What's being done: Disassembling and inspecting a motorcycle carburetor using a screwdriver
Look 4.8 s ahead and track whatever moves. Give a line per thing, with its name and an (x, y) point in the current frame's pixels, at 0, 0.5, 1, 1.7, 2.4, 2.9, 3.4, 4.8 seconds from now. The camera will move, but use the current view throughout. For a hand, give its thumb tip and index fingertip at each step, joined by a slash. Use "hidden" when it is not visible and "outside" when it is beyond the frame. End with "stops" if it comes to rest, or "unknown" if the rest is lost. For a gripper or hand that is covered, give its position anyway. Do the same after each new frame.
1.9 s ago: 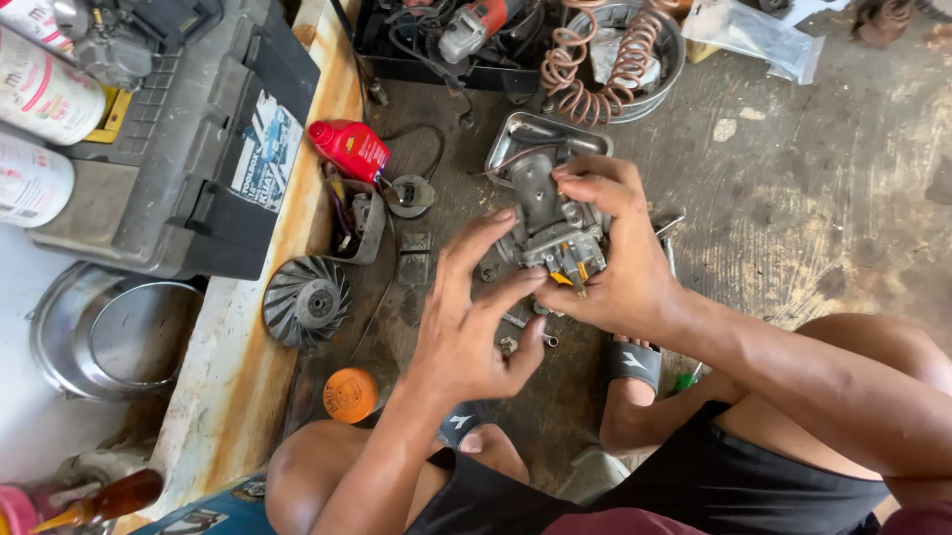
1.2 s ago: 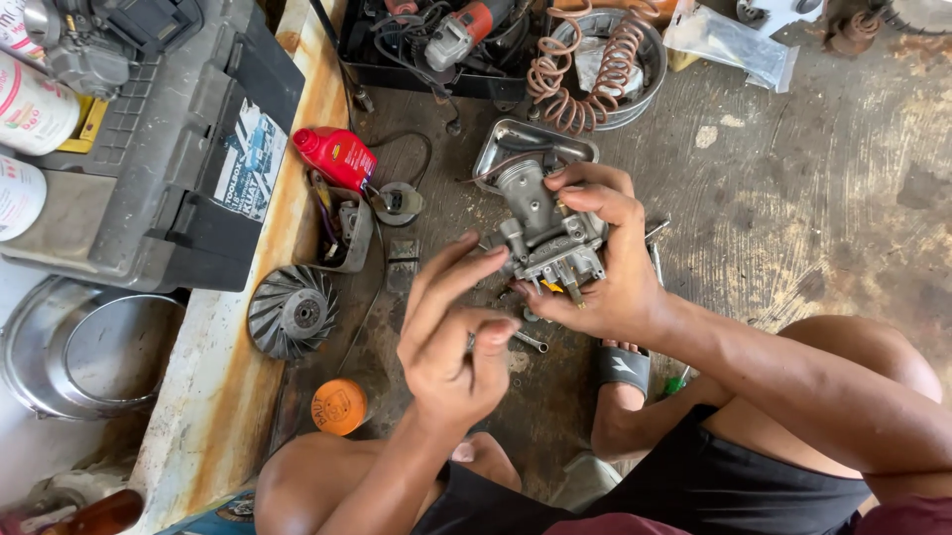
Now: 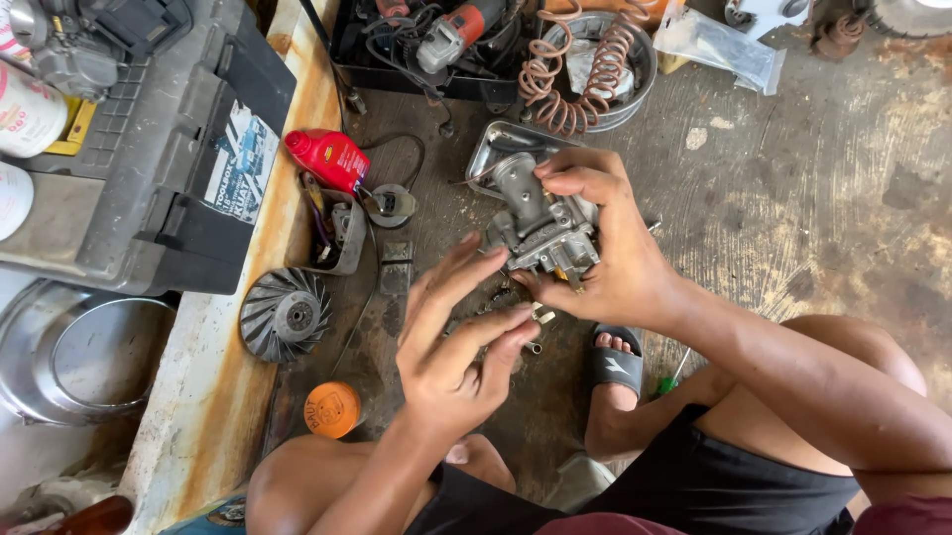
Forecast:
gray metal carburetor body: (546, 227) (540, 241) (556, 258) (557, 280) (550, 300) (554, 301) (557, 298) (531, 299)
left hand: (539, 323)/(527, 314) (514, 312)/(530, 247) (536, 328)/(503, 297) (540, 315)/(533, 305) (495, 349)/(485, 345) (543, 352)/(520, 303) (555, 330)/(526, 284) (504, 294)/(490, 253)
right hand: (529, 272)/(555, 177) (530, 267)/(538, 182) (556, 298)/(524, 195) (573, 326)/(516, 239) (580, 339)/(502, 248) (580, 344)/(514, 252) (572, 334)/(521, 255) (545, 328)/(503, 239)

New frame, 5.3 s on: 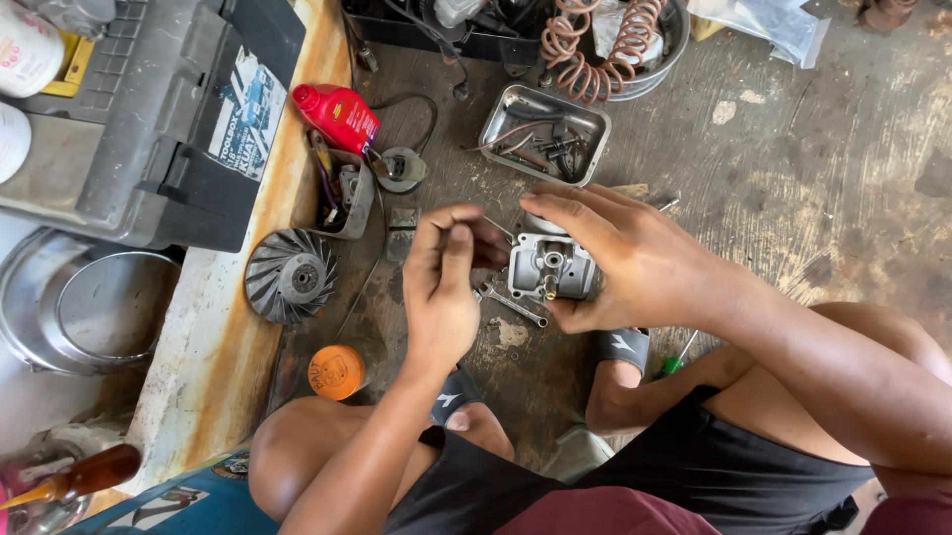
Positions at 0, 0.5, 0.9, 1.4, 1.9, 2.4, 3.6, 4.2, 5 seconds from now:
gray metal carburetor body: (552, 262) (561, 228) (575, 207) (571, 219) (571, 206) (579, 188) (478, 211) (457, 207) (461, 217)
left hand: (464, 230)/(479, 213) (519, 286)/(537, 215) (486, 255)/(463, 279) (512, 263)/(538, 214) (545, 289)/(546, 245) (542, 280)/(566, 235) (479, 216)/(433, 165) (410, 214)/(407, 151) (402, 208)/(424, 172)
right hand: (565, 293)/(530, 194) (559, 252)/(565, 151) (564, 227)/(591, 129) (555, 245)/(582, 138) (550, 242)/(589, 141) (546, 221)/(605, 162) (533, 250)/(527, 238) (558, 277)/(562, 293) (518, 291)/(486, 248)

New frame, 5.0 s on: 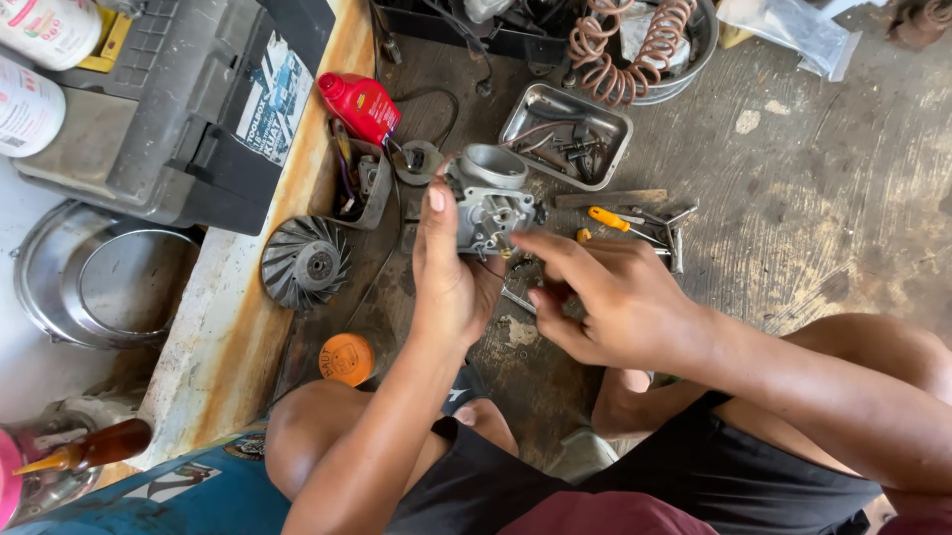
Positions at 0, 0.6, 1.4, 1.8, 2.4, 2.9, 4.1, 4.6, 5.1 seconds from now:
gray metal carburetor body: (489, 205) (504, 211) (507, 209) (518, 220) (518, 218) (526, 224) (534, 236) (528, 247) (523, 256)
left hand: (432, 193)/(454, 158) (448, 203)/(470, 163) (496, 193)/(464, 165) (463, 188)/(501, 191) (460, 189)/(507, 205) (460, 195)/(524, 203) (475, 201)/(545, 211) (477, 229)/(520, 174) (477, 272)/(498, 158)
right hand: (544, 283)/(515, 237) (564, 270)/(538, 256) (579, 262)/(582, 252) (608, 216)/(612, 177) (577, 242)/(551, 226) (570, 241)/(591, 188) (611, 221)/(593, 195) (679, 204)/(627, 229) (557, 310)/(559, 208)

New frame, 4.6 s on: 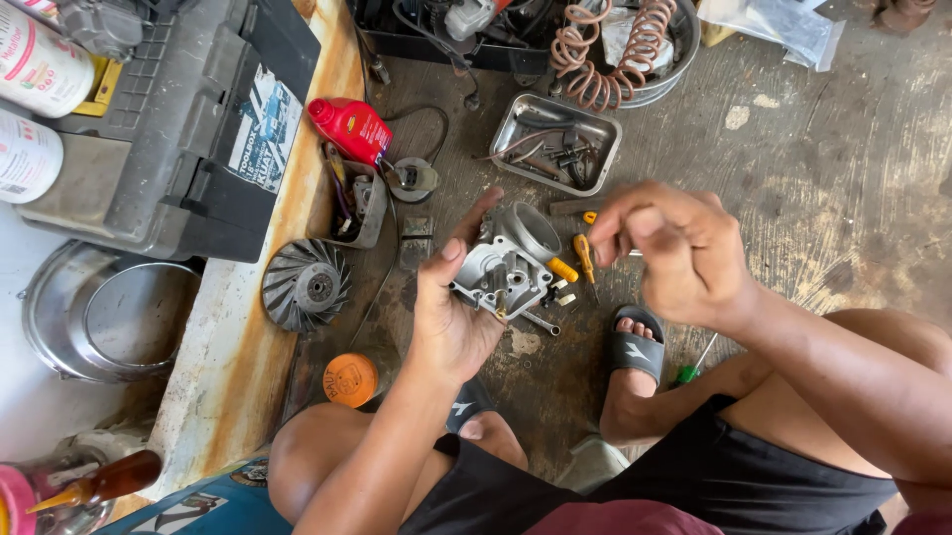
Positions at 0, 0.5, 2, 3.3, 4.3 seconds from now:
gray metal carburetor body: (506, 263) (500, 272) (506, 280) (496, 251) (474, 284)
left hand: (453, 250)/(494, 193) (456, 291)/(470, 180) (466, 254)/(493, 216) (458, 230)/(460, 205) (425, 287)/(451, 209)
right hand: (640, 213)/(597, 240) (538, 322)/(529, 225) (527, 319)/(528, 292) (533, 260)/(531, 241) (538, 301)/(519, 288)

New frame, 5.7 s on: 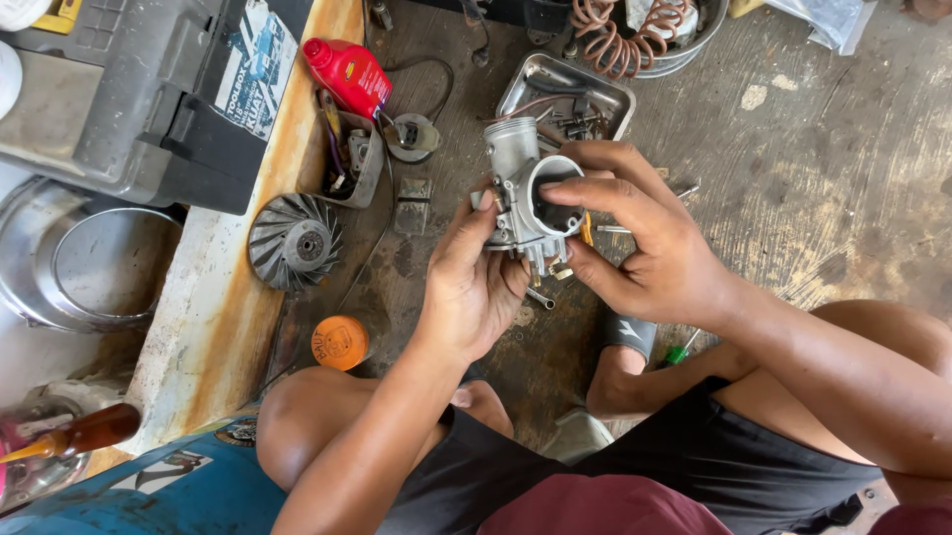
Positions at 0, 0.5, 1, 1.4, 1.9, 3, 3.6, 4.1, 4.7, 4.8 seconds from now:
gray metal carburetor body: (530, 201) (500, 196) (510, 198) (514, 199) (514, 199) (513, 199) (513, 203) (544, 209) (585, 174) (585, 178)
left hand: (486, 208)/(511, 175) (480, 224)/(452, 196) (495, 214)/(466, 203) (492, 208)/(475, 200) (498, 208)/(479, 197) (480, 190)/(485, 187) (463, 199)/(489, 205) (494, 190)/(513, 190) (604, 239)/(597, 169) (602, 243)/(601, 179)
right hand: (574, 247)/(549, 192) (573, 254)/(575, 232) (545, 252)/(558, 298) (568, 247)/(541, 277) (574, 250)/(537, 279) (569, 260)/(551, 266) (555, 255)/(542, 209) (549, 260)/(565, 158) (565, 221)/(609, 134) (566, 222)/(607, 140)

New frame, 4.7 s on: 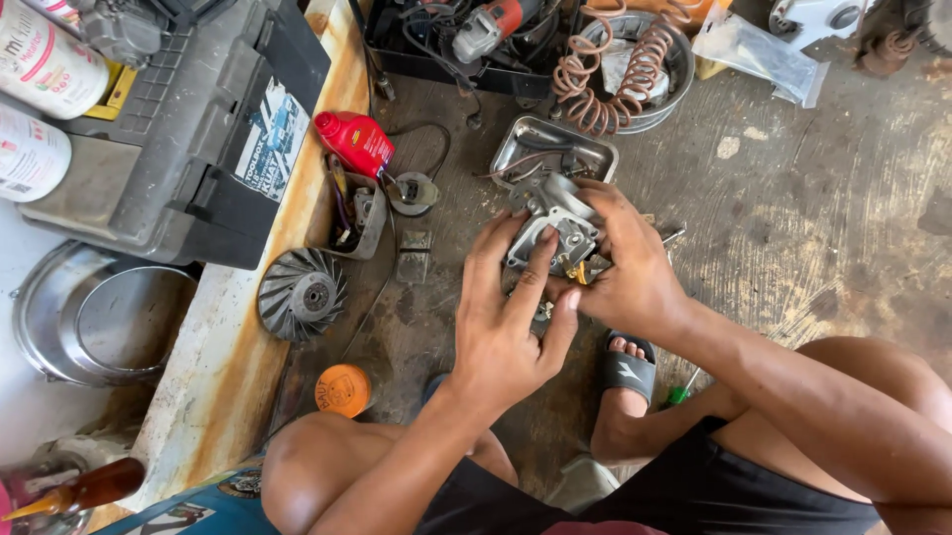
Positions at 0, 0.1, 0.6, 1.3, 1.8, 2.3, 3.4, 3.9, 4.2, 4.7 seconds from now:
gray metal carburetor body: (553, 230) (554, 234) (563, 230) (569, 231) (560, 299) (557, 307) (546, 289) (521, 285) (504, 279) (490, 271)
left hand: (572, 290)/(560, 230) (571, 294)/(563, 238) (544, 309)/(535, 307) (558, 306)/(553, 282) (546, 344)/(547, 322) (513, 363)/(476, 353) (552, 336)/(536, 308) (552, 336)/(492, 226) (545, 316)/(477, 233) (522, 299)/(444, 256)
right hand: (542, 270)/(575, 192) (543, 272)/(574, 198) (560, 298)/(590, 193) (569, 291)/(602, 197) (573, 340)/(552, 259) (589, 352)/(547, 259) (576, 333)/(543, 236) (548, 331)/(586, 237) (548, 301)/(535, 272) (576, 333)/(531, 266)

